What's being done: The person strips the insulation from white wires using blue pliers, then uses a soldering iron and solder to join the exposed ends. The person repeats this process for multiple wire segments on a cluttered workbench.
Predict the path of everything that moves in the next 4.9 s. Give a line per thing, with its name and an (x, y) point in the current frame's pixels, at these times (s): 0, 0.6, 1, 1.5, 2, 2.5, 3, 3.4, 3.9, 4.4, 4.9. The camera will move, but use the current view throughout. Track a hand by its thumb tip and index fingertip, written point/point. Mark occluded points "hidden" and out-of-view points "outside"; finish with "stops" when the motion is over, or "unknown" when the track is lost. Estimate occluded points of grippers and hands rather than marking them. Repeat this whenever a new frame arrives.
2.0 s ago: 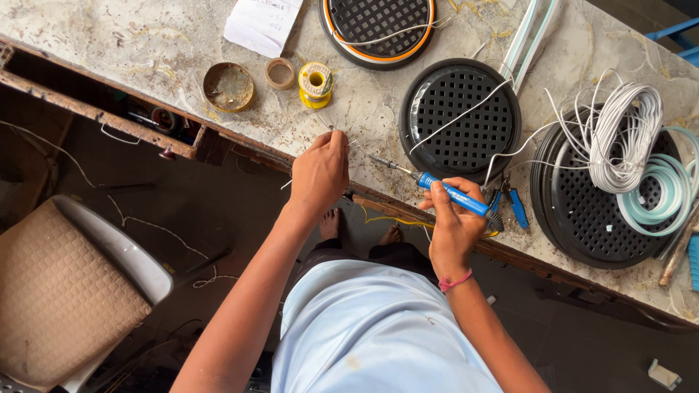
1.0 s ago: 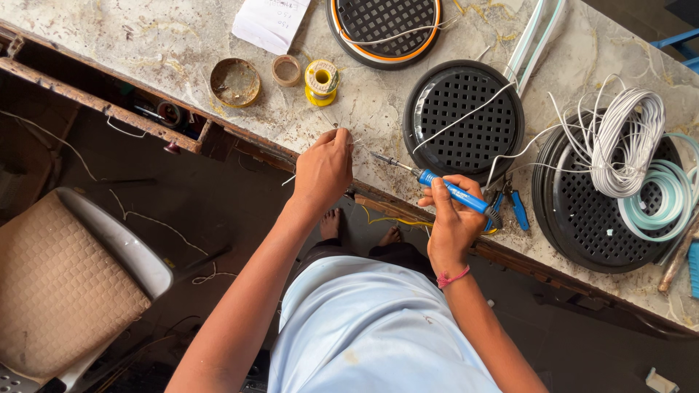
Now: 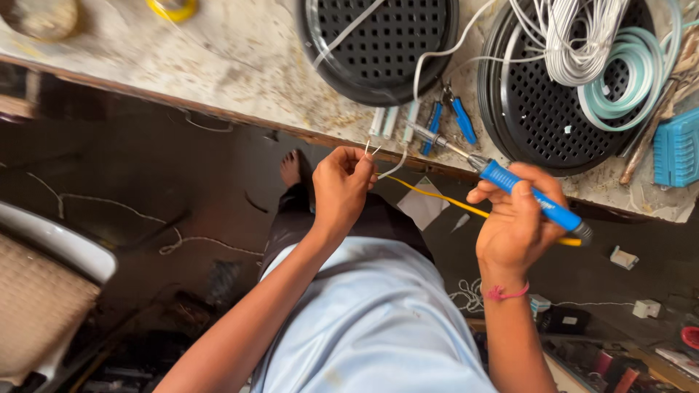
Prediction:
blue soldering iron: (505, 180) (486, 181) (476, 182) (466, 183) (473, 190) (464, 185) (455, 181) (474, 182) (467, 180) (458, 178) (456, 176)
short white wire piece: (370, 152) (380, 147) (384, 149) stops
left hand: (370, 148)/(371, 158) (382, 151)/(378, 157) stops
right hand: (523, 183)/(521, 169) (493, 182)/(497, 178) (478, 179)/(483, 174) (466, 179)/(474, 173) (474, 188)/(481, 182) (467, 185)/(473, 178) (455, 181)/(465, 173) (477, 179)/(484, 176) (470, 178)/(477, 175) (459, 177)/(468, 172) (456, 177)/(467, 170)

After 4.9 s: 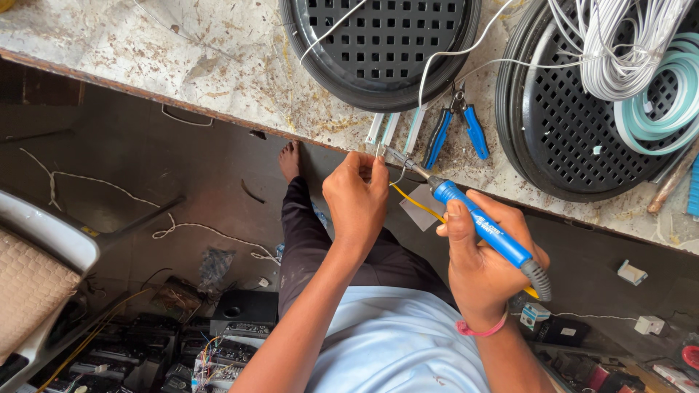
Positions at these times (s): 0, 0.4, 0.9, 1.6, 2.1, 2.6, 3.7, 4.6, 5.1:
blue soldering iron: (458, 202) (469, 204) (481, 210) (484, 210) (511, 214) (503, 230) (461, 210) (453, 202) (454, 201)
right hand: (457, 204)/(472, 195) (470, 203)/(482, 197) (485, 209)/(495, 203) (489, 209)/(498, 203) (517, 221)/(526, 208) (508, 229)/(515, 219) (458, 199)/(470, 197) (446, 192)/(460, 191) (449, 193)/(461, 191)

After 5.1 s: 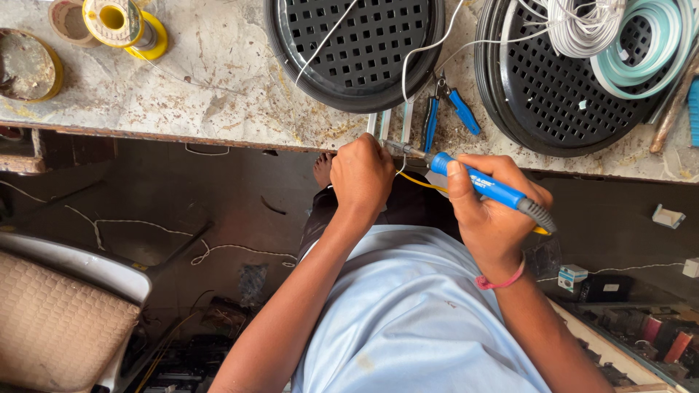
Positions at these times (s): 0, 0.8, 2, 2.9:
right hand: (452, 164)/(463, 161) (449, 157)/(459, 157) (446, 158)/(455, 157) (469, 164)/(475, 164)

